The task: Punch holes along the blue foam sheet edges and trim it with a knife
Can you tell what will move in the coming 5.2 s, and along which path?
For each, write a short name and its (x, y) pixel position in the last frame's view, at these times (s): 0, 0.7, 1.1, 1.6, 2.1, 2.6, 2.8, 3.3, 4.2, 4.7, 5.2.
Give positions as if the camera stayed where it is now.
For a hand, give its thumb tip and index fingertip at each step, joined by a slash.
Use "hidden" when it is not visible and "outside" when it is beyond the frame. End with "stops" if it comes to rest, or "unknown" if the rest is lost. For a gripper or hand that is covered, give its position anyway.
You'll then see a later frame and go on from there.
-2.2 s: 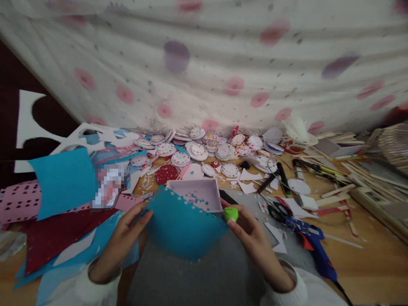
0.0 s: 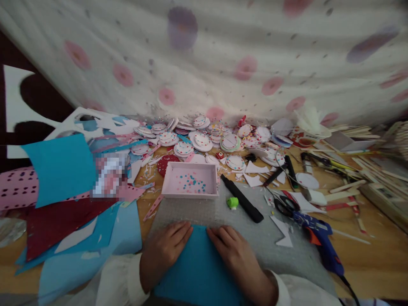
blue foam sheet with punched edges: (199, 267) (201, 266) (205, 266) (196, 253) (190, 250) (188, 242) (186, 236) (182, 233) (180, 233) stops
small green hole punch: (233, 203) (233, 203) (233, 203) (232, 199) (245, 192) stops
pink rectangular tray: (191, 181) (191, 181) (191, 181) (191, 181) (191, 181) (190, 166) stops
black utility knife: (243, 199) (243, 199) (243, 199) (243, 199) (243, 199) (243, 199) (243, 199) (245, 201) (249, 274) (249, 267) (251, 262)
left hand: (184, 243)/(194, 231) (168, 242)/(186, 230) (201, 252)/(207, 226) (193, 268)/(210, 228) (188, 263)/(204, 228) (182, 253)/(203, 220) (179, 237)/(201, 213) (208, 229)/(197, 194) (205, 226)/(196, 195) (213, 234)/(192, 196) unknown
right hand: (213, 241)/(206, 232) (240, 251)/(222, 232) (242, 251)/(226, 235) (234, 214)/(228, 203) (254, 194)/(250, 189) (205, 182)/(204, 184) (213, 187)/(208, 178) (247, 210)/(247, 203) (256, 286)/(254, 268) (255, 280)/(249, 258) (259, 274)/(252, 257)

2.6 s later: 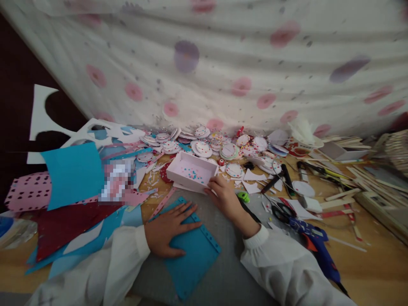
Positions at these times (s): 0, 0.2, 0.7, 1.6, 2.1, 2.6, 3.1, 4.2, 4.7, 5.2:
blue foam sheet with punched edges: (189, 247) (188, 240) (184, 237) (182, 238) (181, 240) (181, 240) (182, 240) (181, 242) (181, 239) (181, 237)
black utility knife: (247, 212) (247, 212) (242, 205) (246, 271) (246, 267) (248, 261) (245, 251) (234, 245) (220, 224) (221, 225)
left hand: (184, 256)/(203, 224) (181, 240)/(201, 218) (208, 234)/(198, 199) (205, 230)/(198, 201) (213, 239)/(193, 201) unknown
right hand: (206, 188)/(205, 189) (213, 193)/(209, 184) (246, 215)/(246, 209) (255, 289)/(252, 272) (254, 285)/(248, 262) (258, 279)/(251, 261) (255, 271)/(247, 252) (244, 262)/(237, 247) (227, 237)/(222, 226) (227, 237)/(222, 227)

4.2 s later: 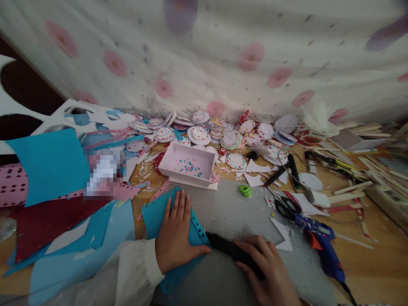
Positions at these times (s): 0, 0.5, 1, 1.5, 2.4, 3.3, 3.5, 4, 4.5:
black utility knife: (235, 253) (220, 230) (220, 229) (220, 229) (219, 229) (219, 229) (218, 229) (212, 217) (203, 203)
left hand: (210, 251)/(192, 196) (201, 237)/(188, 192) (106, 180)/(99, 172) unknown
right hand: (243, 261)/(235, 246) (225, 235)/(220, 224) (225, 235)/(220, 224) (224, 235)/(219, 224) (224, 235)/(219, 224) (222, 236)/(221, 228) (221, 234)/(220, 226) (214, 222)/(214, 216) (205, 209)/(206, 204)

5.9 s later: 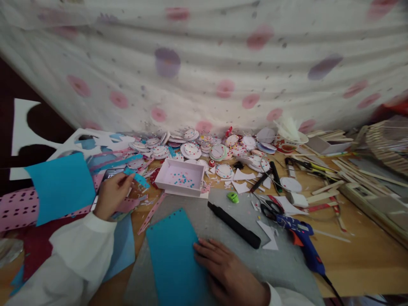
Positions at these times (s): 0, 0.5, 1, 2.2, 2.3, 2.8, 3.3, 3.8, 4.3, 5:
blue foam sheet with punched edges: (177, 258) (190, 257) (190, 257) (193, 240) (191, 237) (188, 249) (172, 240) (179, 226) (179, 229) (170, 231)
small green hole punch: (233, 197) (233, 197) (233, 197) (232, 197) (230, 196) (228, 193) (230, 190) (208, 195) (205, 203) (209, 215)
pink rectangular tray: (180, 177) (181, 178) (187, 184) (190, 190) (190, 190) (193, 203) (193, 199) stops
black utility knife: (235, 226) (223, 215) (241, 218) (229, 192) stops
narrow blue punched foam strip: (137, 178) (171, 152) stops
left hand: (136, 176)/(135, 182) (169, 189)/(171, 186) (176, 194)/(179, 195) (173, 219)/(176, 213) (174, 215)/(177, 207) (174, 224)/(178, 217) (173, 216)/(159, 224) (183, 207)/(179, 210) (185, 202)/(181, 207) (183, 212)/(172, 213)
right hand: (212, 277)/(193, 259) (228, 239)/(221, 235) (248, 227)/(244, 226) (245, 217)/(231, 200) (243, 210)/(230, 196) (231, 199)/(227, 191) (228, 192)/(225, 185) (201, 204)/(201, 194) (202, 212)/(198, 205) (210, 225)/(202, 220)

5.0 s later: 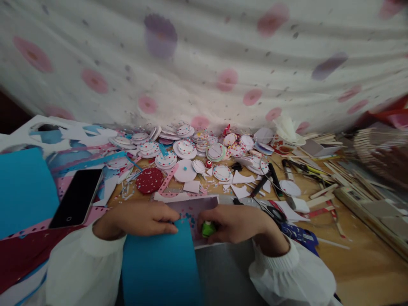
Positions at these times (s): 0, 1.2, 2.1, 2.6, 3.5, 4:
blue foam sheet with punched edges: (161, 265) (164, 265) (164, 265) (164, 267) (166, 305) outside
small green hole punch: (208, 229) (196, 227) (193, 227) (190, 228) (193, 247) (191, 248)
left hand: (178, 231)/(164, 233) (177, 230)/(159, 232) (176, 229)/(163, 233) (176, 231)/(167, 237) (184, 248)/(168, 262) (182, 257)/(173, 269)
right hand: (211, 245)/(201, 237) (197, 233)/(192, 222) (193, 238)/(188, 221) (190, 237)/(180, 211) (186, 277)/(190, 251) (184, 264)/(185, 248)

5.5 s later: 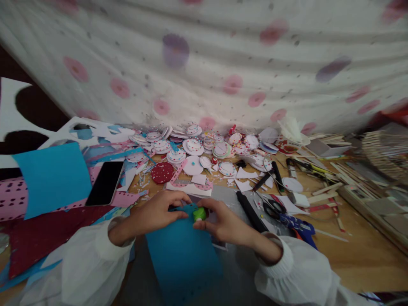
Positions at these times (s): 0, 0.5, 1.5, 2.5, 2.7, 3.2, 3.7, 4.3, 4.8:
blue foam sheet with punched edges: (183, 253) (183, 257) (171, 247) (178, 235) (193, 248) (200, 249) (210, 237) (206, 241) (198, 241)
small green hole punch: (199, 215) (198, 218) (206, 212) (213, 212) (211, 215) (196, 213) (181, 199) (185, 203) (187, 204)
left hand: (188, 215)/(193, 206) (194, 241)/(202, 201) (168, 213)/(166, 213) (148, 223)/(147, 212) (150, 227)/(148, 211) (198, 220)/(202, 208) (181, 199)/(186, 190) (189, 211)/(185, 197) (191, 213)/(187, 196)
right hand: (193, 225)/(194, 215) (195, 227)/(186, 213) (202, 221)/(198, 202) (207, 225)/(205, 211) (205, 225)/(202, 216) (194, 224)/(189, 215) (203, 208)/(205, 205) (200, 213)/(200, 211) (197, 208)/(200, 205)

